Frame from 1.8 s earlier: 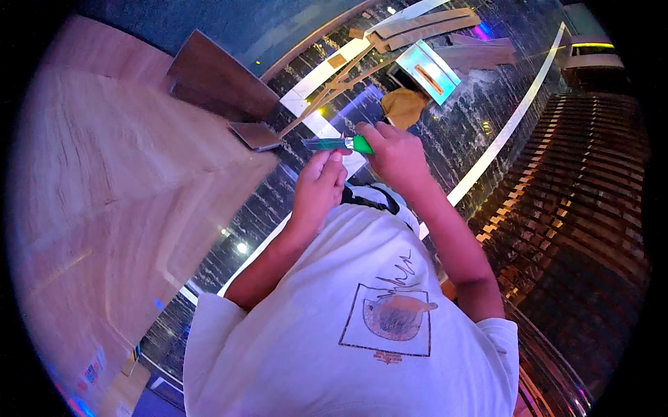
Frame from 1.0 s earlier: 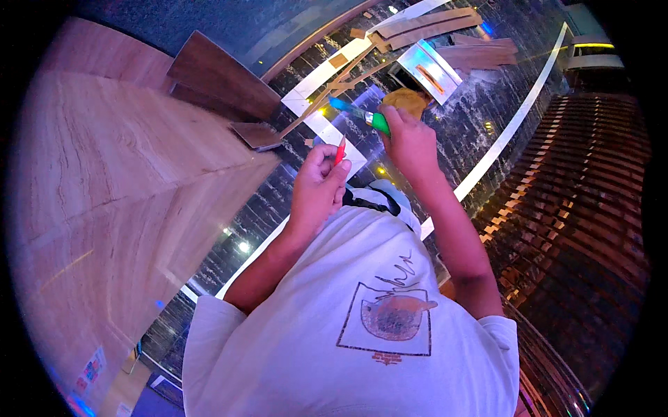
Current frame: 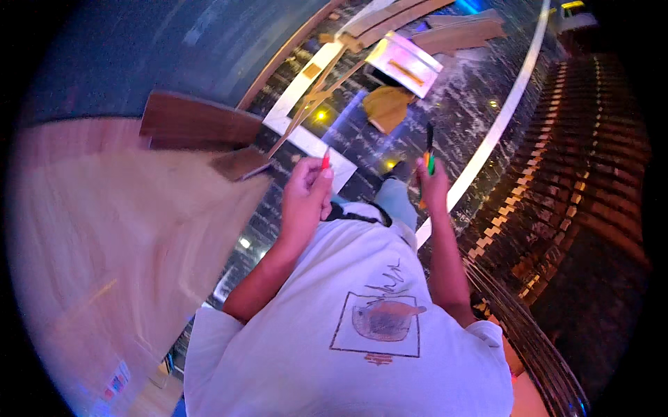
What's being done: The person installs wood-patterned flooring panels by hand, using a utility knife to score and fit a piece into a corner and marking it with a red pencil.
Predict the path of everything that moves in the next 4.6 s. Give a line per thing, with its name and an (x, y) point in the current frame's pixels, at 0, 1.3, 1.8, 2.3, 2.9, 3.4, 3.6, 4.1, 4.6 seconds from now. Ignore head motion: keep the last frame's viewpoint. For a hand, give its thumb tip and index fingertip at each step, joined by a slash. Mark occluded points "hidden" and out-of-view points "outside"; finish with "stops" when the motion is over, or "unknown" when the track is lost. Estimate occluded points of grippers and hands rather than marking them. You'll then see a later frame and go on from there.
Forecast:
green and yellow utility knife: (430, 161) (567, 84) (569, 66) (579, 51) (580, 34) (575, 20) (586, 30) hidden hidden
red pencil: (326, 162) (563, 70) (567, 58) (576, 45) (575, 27) hidden hidden hidden hidden
left hand: (329, 170)/(329, 168) (568, 71)/(563, 66) (568, 51)/(564, 50) (566, 39)/(564, 41) (575, 28)/(576, 31) unknown
right hand: (418, 159)/(422, 166) (561, 75)/(561, 79) (568, 60)/(565, 60) (577, 47)/(576, 46) (578, 30)/(576, 30) (575, 18)/(573, 19) (585, 28)/(586, 31) unknown

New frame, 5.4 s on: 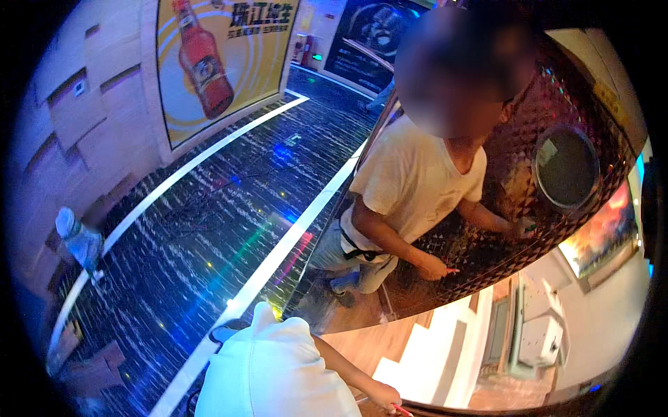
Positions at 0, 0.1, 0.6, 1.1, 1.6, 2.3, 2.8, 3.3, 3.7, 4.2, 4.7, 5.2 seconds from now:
green and yellow utility knife: outside outside outside outside outside (448, 372) (491, 315) (492, 326) (445, 340) (458, 344) (452, 377) (437, 401)
red pencil: (402, 411) (416, 406) (364, 385) (412, 381) (428, 358) (453, 316) (468, 310) (471, 328) (416, 336) (443, 336) (438, 362) (427, 378)
left hand: (392, 413)/(386, 409) (405, 407)/(399, 403) (376, 392)/(368, 392) (426, 382)/(418, 381) (441, 354)/(434, 355) (473, 312)/(466, 312) (486, 303)/(480, 303) (488, 300)/(483, 300) (471, 282)/(467, 281) (477, 319)/(473, 319) (456, 364)/(449, 362) (440, 389)/(436, 383)
right hand: outside outside outside outside outside (446, 367)/(444, 368) (489, 310)/(489, 306) (493, 320)/(490, 323) (448, 336)/(444, 340) (464, 339)/(458, 346) (457, 370)/(453, 370) (442, 396)/(435, 397)

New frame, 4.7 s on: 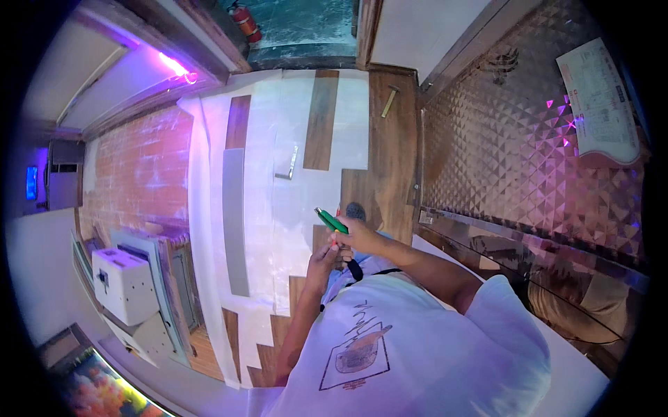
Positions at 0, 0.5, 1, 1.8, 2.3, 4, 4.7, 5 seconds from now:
green and yellow utility knife: (334, 222) (341, 174) (375, 96) (377, 87) (371, 81) (361, 82) (353, 78) (350, 77)
red pencil: (336, 240) (351, 196) (372, 115) (392, 120) stops
left hand: (336, 246)/(344, 247) (345, 198)/(352, 207) (374, 132)/(373, 142) (385, 127)/(384, 130) (363, 96)/(363, 91) (359, 76)/(358, 72) (369, 88)/(368, 85) (368, 88)/(368, 87)
right hand: (333, 237)/(335, 236) (341, 185)/(344, 183) (374, 102)/(374, 106) (378, 91)/(384, 92) (372, 84)/(376, 83) (354, 82)/(356, 88) (353, 76)/(348, 80) (350, 75)/(345, 80)

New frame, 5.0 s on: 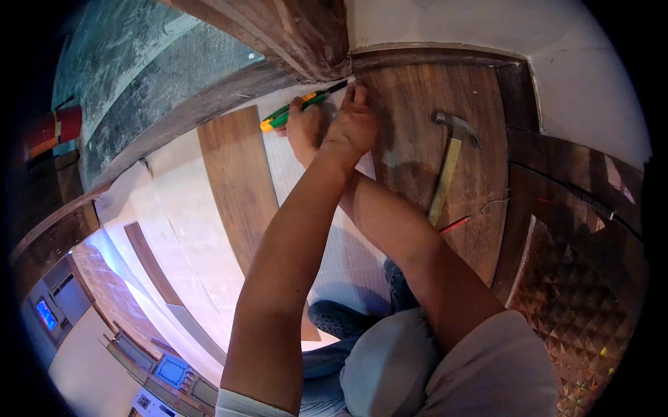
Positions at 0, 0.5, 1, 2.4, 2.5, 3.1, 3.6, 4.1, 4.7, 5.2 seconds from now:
green and yellow utility knife: (297, 107) (282, 99) (306, 146) (331, 181) stops
red pencil: (452, 225) (452, 225) (452, 225) (452, 225) (452, 225) (452, 225) (452, 225) (434, 245) (461, 193) (471, 156)
thin white underlay strip: hidden hidden hidden (375, 79) (374, 80) (405, 71) (422, 89) stops
left hand: (365, 124)/(360, 113) (366, 128)/(362, 117) (367, 122)/(372, 100) (321, 110)/(321, 88) (321, 111)/(322, 89) (320, 110)/(323, 87) (339, 113)/(334, 90) (378, 141)/(375, 109) (384, 235)/(400, 217) (376, 251)/(394, 240)
right hand: (295, 98)/(286, 117) (276, 92)/(268, 103) (300, 165)/(308, 162) (396, 70)/(387, 75) (393, 67)/(384, 74) (400, 72)/(396, 71) (434, 131)/(440, 114) (444, 252)/(443, 239) (452, 198)/(463, 190) (462, 165)/(475, 156)

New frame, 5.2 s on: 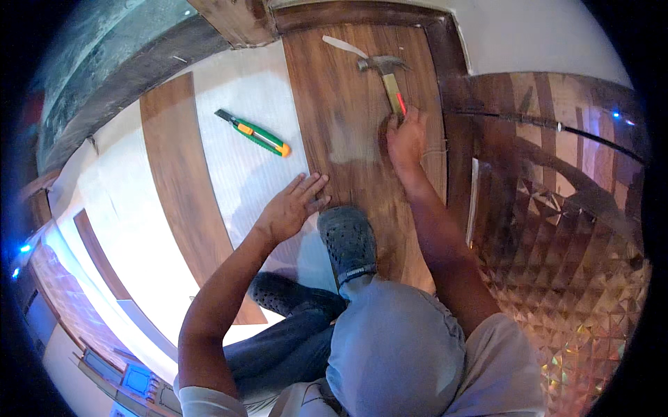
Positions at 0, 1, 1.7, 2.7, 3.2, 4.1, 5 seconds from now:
green and yellow utility knife: (254, 132) (242, 130) (184, 326) (249, 345) stops
red pencil: (402, 105) (337, 88) (334, 72) (357, 308) (313, 316) (282, 191) (316, 175)
wood-patterned flooring plank: (188, 198) (188, 198) (188, 198) (220, 221) (212, 200) (267, 213) (290, 181)
left hand: (310, 210)/(328, 197) (277, 139)/(265, 126) (202, 336)/(195, 326) (249, 301)/(220, 306) (223, 298)/(227, 299) (279, 319)/(274, 316) (297, 311)/(293, 310)
right hand: (394, 116)/(407, 107) (350, 95)/(349, 83) (343, 82)/(344, 71) (362, 298)/(357, 292) (318, 317)/(323, 309) (270, 205)/(277, 201) (304, 185)/(308, 187)

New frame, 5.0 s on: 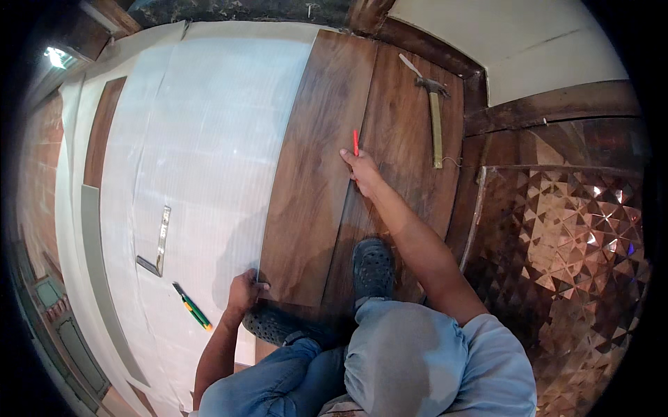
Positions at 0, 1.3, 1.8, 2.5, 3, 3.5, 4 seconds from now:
red pencil: (356, 144) (348, 140) (352, 139) (345, 153) (331, 155) (308, 138) (305, 130)
wood-patterned flooring plank: (316, 162) (309, 171) (305, 187) (309, 161) (289, 158) (275, 147) (273, 173)
left hand: (265, 287)/(260, 284) (264, 273)/(262, 264) (260, 271)/(256, 269) (260, 277)/(256, 275) (242, 284)/(233, 280) (230, 268)/(222, 264) (228, 263)/(225, 256)
right hand: (341, 149)/(342, 156) (343, 145)/(351, 159) (341, 144)/(341, 135) (342, 156)/(356, 169) (320, 167)/(325, 171) (304, 147)/(309, 158) (300, 134)/(318, 153)

